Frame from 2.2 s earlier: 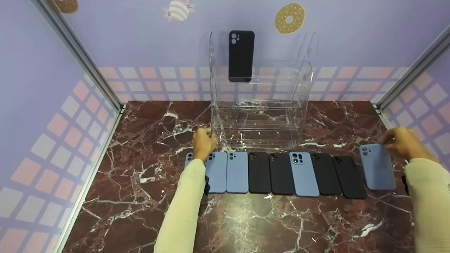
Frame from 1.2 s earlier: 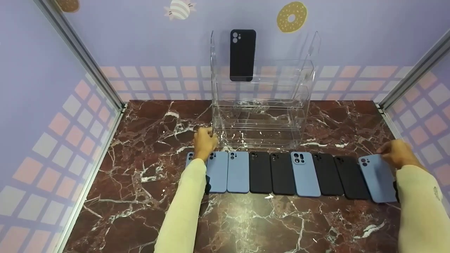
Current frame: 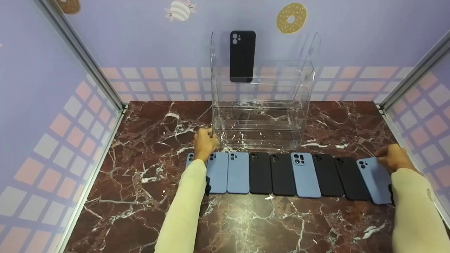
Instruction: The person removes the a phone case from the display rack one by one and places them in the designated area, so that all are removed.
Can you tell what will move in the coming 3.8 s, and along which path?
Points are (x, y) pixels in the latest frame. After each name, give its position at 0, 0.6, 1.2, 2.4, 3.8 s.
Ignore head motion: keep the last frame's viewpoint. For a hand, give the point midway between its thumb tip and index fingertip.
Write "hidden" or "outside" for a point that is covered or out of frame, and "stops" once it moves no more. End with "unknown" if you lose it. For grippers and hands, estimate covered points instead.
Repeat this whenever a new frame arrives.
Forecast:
right hand: (376, 154) (356, 137) (304, 106) (251, 69) (247, 64)

